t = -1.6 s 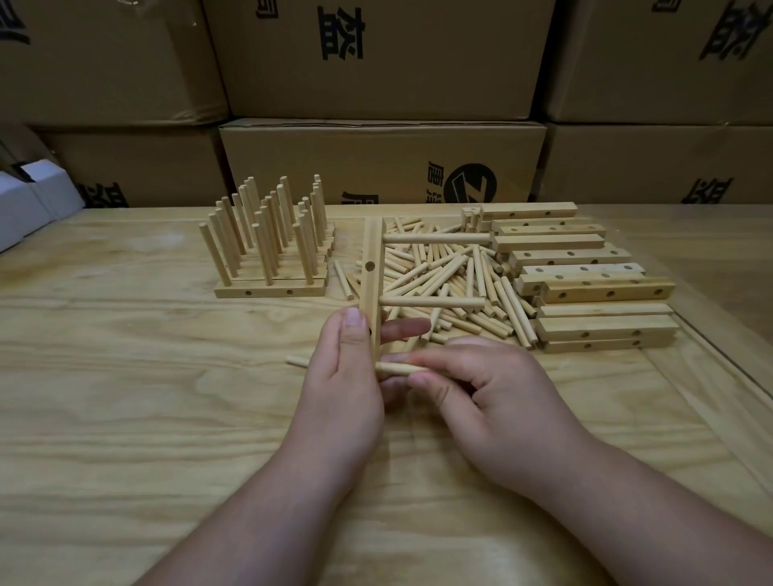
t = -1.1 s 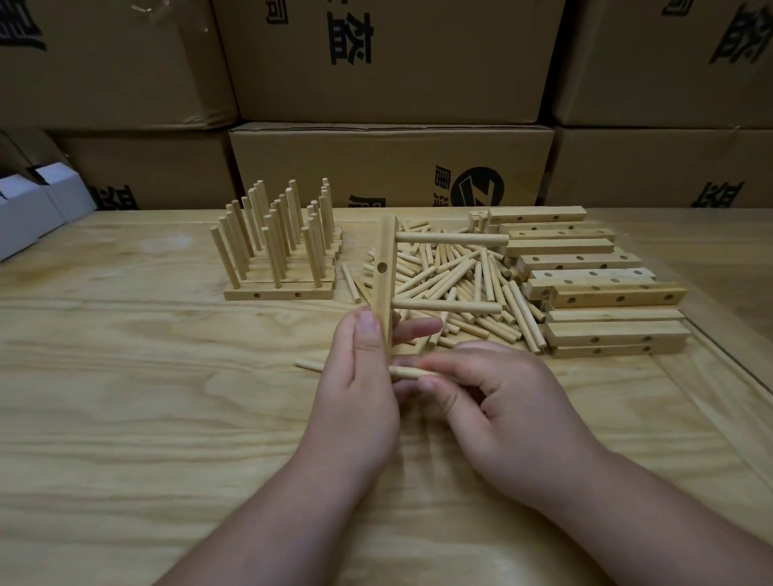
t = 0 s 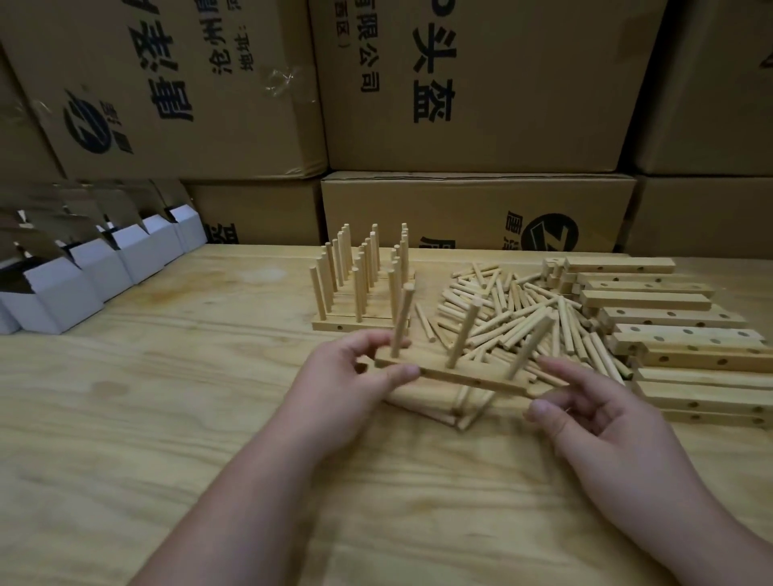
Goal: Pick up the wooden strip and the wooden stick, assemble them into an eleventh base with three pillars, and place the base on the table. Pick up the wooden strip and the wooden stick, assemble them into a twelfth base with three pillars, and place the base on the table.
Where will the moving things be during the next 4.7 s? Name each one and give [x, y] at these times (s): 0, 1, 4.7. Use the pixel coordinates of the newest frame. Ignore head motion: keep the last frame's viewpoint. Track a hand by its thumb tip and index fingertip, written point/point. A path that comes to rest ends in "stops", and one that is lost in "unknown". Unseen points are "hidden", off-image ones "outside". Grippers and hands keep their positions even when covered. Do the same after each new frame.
wooden strip with two pegs fitted: [457, 373] [346, 354] [370, 337]
round wooden stick: [529, 347] [379, 320] [402, 304]
left hand: [424, 370]/[414, 336] [317, 349]/[285, 341] [507, 406]/[493, 382]
right hand: [528, 411]/[534, 371] [520, 429]/[509, 409] [565, 368]/[596, 389]

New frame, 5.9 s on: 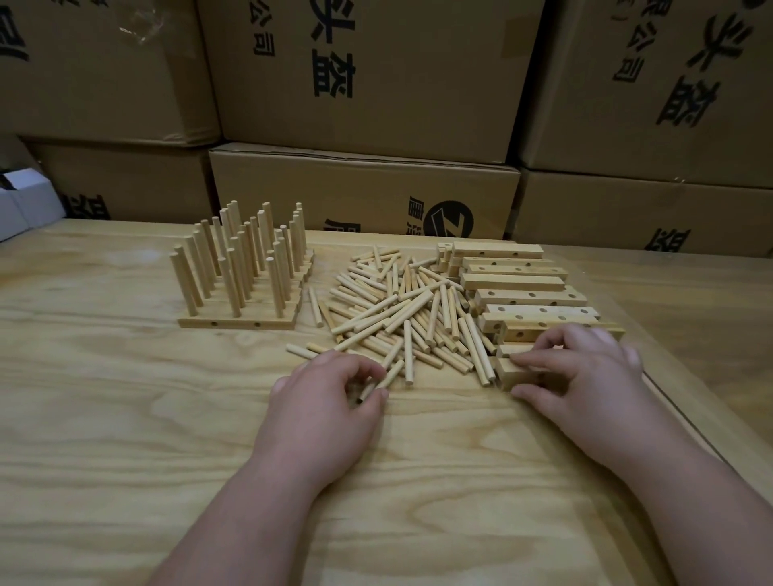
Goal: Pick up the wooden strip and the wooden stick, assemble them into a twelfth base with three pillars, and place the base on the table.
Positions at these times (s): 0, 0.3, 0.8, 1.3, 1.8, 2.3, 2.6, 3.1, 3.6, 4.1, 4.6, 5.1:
wooden strip with drilled holes: [550, 369] [545, 361] [391, 350] [291, 327] [320, 341] [331, 356] [323, 367] [317, 386] [317, 393] [314, 397] [310, 406] [335, 372]
round wooden stick: [408, 350] [408, 350] [408, 350] [408, 350] [408, 350] [409, 323] [401, 318] [392, 333] [388, 342] [384, 338] [383, 350] [404, 326]
left hand: [385, 384]/[384, 371] [389, 379]/[386, 372] [399, 369]/[401, 361] [280, 313]/[330, 299] [313, 319]/[356, 322] [325, 333]/[354, 331] [319, 319]/[349, 325] [331, 332]/[345, 328] [344, 336]/[345, 317] [345, 333]/[354, 332] [352, 332]/[353, 340] [347, 328]/[366, 339]
right hand: [507, 390]/[502, 358] [509, 369]/[520, 356] [417, 331]/[423, 312] [426, 351]/[434, 377] [412, 356]/[419, 368] [428, 350]/[428, 370] [430, 345]/[431, 335] [431, 350]/[430, 341] [422, 356]/[421, 343] [428, 349]/[422, 331] [406, 361]/[405, 351] [440, 332]/[432, 329]

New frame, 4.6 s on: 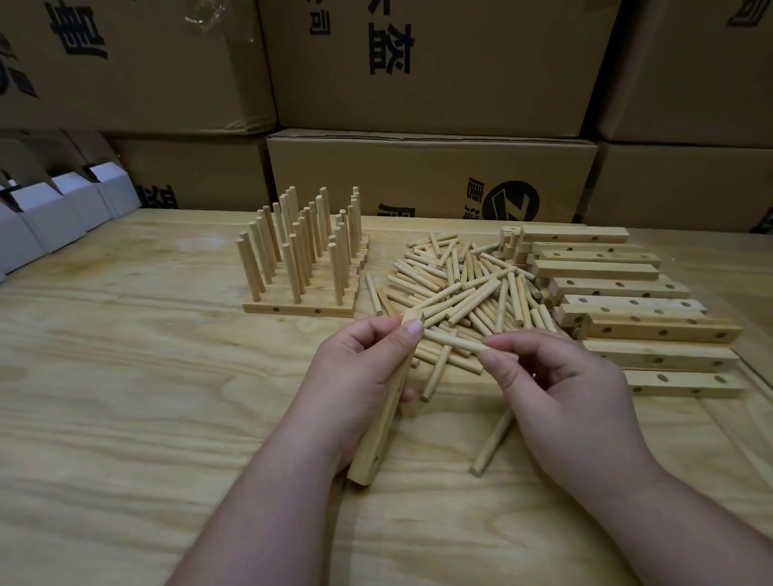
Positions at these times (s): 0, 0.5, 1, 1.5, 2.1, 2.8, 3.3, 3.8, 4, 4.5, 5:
wooden strip with drilled holes: [385, 401] [412, 367] [379, 351] [388, 356] [408, 370] [406, 362] [380, 352] [378, 350] [379, 351] [380, 351] [390, 354]
round wooden stick: [465, 344] [488, 318] [431, 275] [452, 287] [484, 312] [461, 284] [410, 262] [402, 261] [405, 260] [409, 262] [429, 271]
round wooden stick: [493, 440] [493, 440] [494, 441] [481, 363] [476, 377] [463, 354] [424, 320] [419, 316] [420, 315] [425, 320] [443, 331]
round wooden stick: [437, 370] [437, 370] [437, 370] [437, 370] [437, 370] [437, 370] [437, 370] [437, 370] [437, 385] [463, 391] [457, 412]
left hand: [422, 323]/[421, 331] [419, 318]/[437, 331] [370, 303]/[402, 322] [382, 306]/[407, 322] [412, 316]/[434, 333] [392, 311]/[421, 326] [358, 303]/[400, 314] [357, 306]/[397, 313] [357, 306]/[397, 311] [358, 304]/[398, 313] [370, 303]/[407, 316]
right hand: [483, 356]/[483, 345] [523, 325]/[512, 322] [479, 423]/[466, 421] [490, 382]/[479, 373] [463, 387]/[458, 377] [496, 348]/[468, 339] [487, 415]/[437, 419] [464, 422]/[414, 405] [468, 422]/[416, 409] [459, 390]/[461, 389] [447, 422]/[444, 410]

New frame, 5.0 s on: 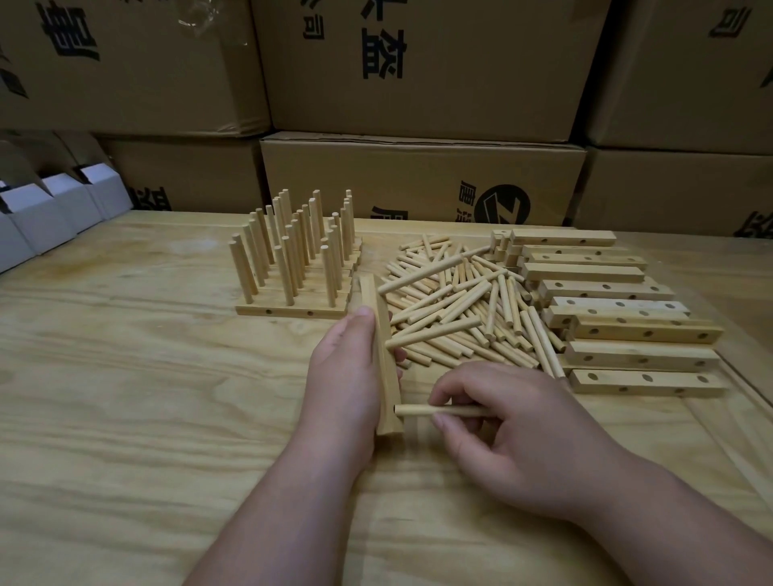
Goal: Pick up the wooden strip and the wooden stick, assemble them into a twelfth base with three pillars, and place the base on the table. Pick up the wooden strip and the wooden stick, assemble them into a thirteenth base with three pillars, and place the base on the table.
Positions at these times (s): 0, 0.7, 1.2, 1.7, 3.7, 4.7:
wooden strip with drilled holes: [382, 355] [387, 357] [379, 337] [383, 328] [264, 319] [280, 322]
round wooden stick: [420, 273] [442, 287] [390, 255] [360, 247] [215, 282] [229, 282]
round wooden stick: [432, 332] [445, 350] [423, 302] [416, 283] [267, 282] [276, 283]
round wooden stick: [444, 411] [437, 418] [460, 351] [469, 316] [320, 279] [321, 285]
left hand: [362, 305]/[398, 318] [377, 302]/[402, 316] [361, 298]/[385, 304] [374, 306]/[381, 296] [310, 315]/[338, 352] [401, 326]/[415, 349]
right hand: [437, 422]/[434, 410] [421, 422]/[415, 419] [446, 382]/[478, 312] [446, 374]/[446, 360] [348, 307]/[345, 314] [616, 378]/[605, 399]

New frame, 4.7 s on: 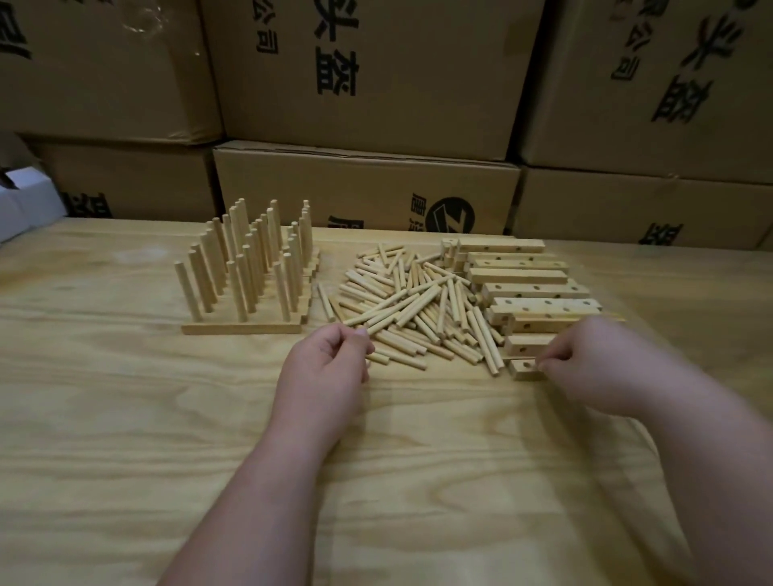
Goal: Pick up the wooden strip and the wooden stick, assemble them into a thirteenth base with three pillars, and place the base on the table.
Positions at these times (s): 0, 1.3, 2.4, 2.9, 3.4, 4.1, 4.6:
wooden strip with drilled holes: [562, 369] [429, 398] [372, 350] [366, 375] [377, 399] [377, 412] [376, 414]
round wooden stick: hidden hidden [462, 385] [461, 367] [442, 345] [444, 349] [425, 352]
left hand: [361, 328]/[374, 348] [355, 328]/[372, 348] [345, 311]/[375, 315] [349, 308]/[387, 330] [385, 329]/[407, 359] [396, 325]/[401, 369] [393, 318]/[402, 363]
right hand: [544, 365]/[536, 384] [433, 395]/[420, 378] [464, 387]/[462, 386] [448, 364]/[446, 365] [427, 339]/[427, 343] [419, 346]/[420, 346] [411, 341]/[409, 364]

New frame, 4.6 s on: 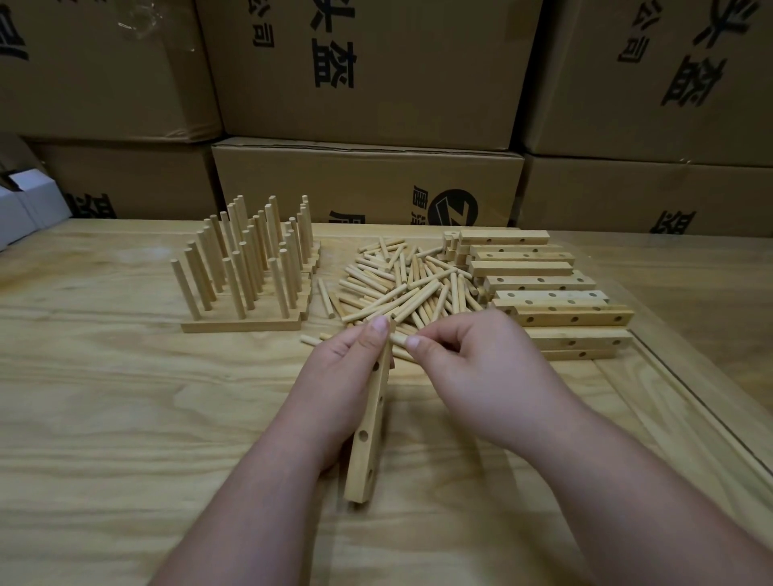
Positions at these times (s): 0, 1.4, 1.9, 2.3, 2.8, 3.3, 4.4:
wooden strip with drilled holes: [371, 411] [376, 435] [393, 368] [367, 351] [370, 352] [371, 354] [375, 363]
round wooden stick: [423, 347] [433, 363] [456, 320] [419, 277] [427, 282] [430, 285] [440, 301]
round wooden stick: [442, 371] [442, 371] [442, 371] [442, 371] [442, 369] [408, 356] [417, 366]
left hand: [389, 313]/[400, 359] [400, 327]/[409, 372] [391, 313]/[414, 360] [348, 302]/[390, 339] [352, 302]/[392, 338] [356, 305]/[388, 338] [374, 308]/[402, 344]
right hand: [407, 336]/[406, 360] [417, 348]/[415, 380] [446, 304]/[438, 334] [464, 346]/[452, 351] [448, 361]/[445, 362] [411, 347]/[416, 354] [398, 351]/[406, 366]

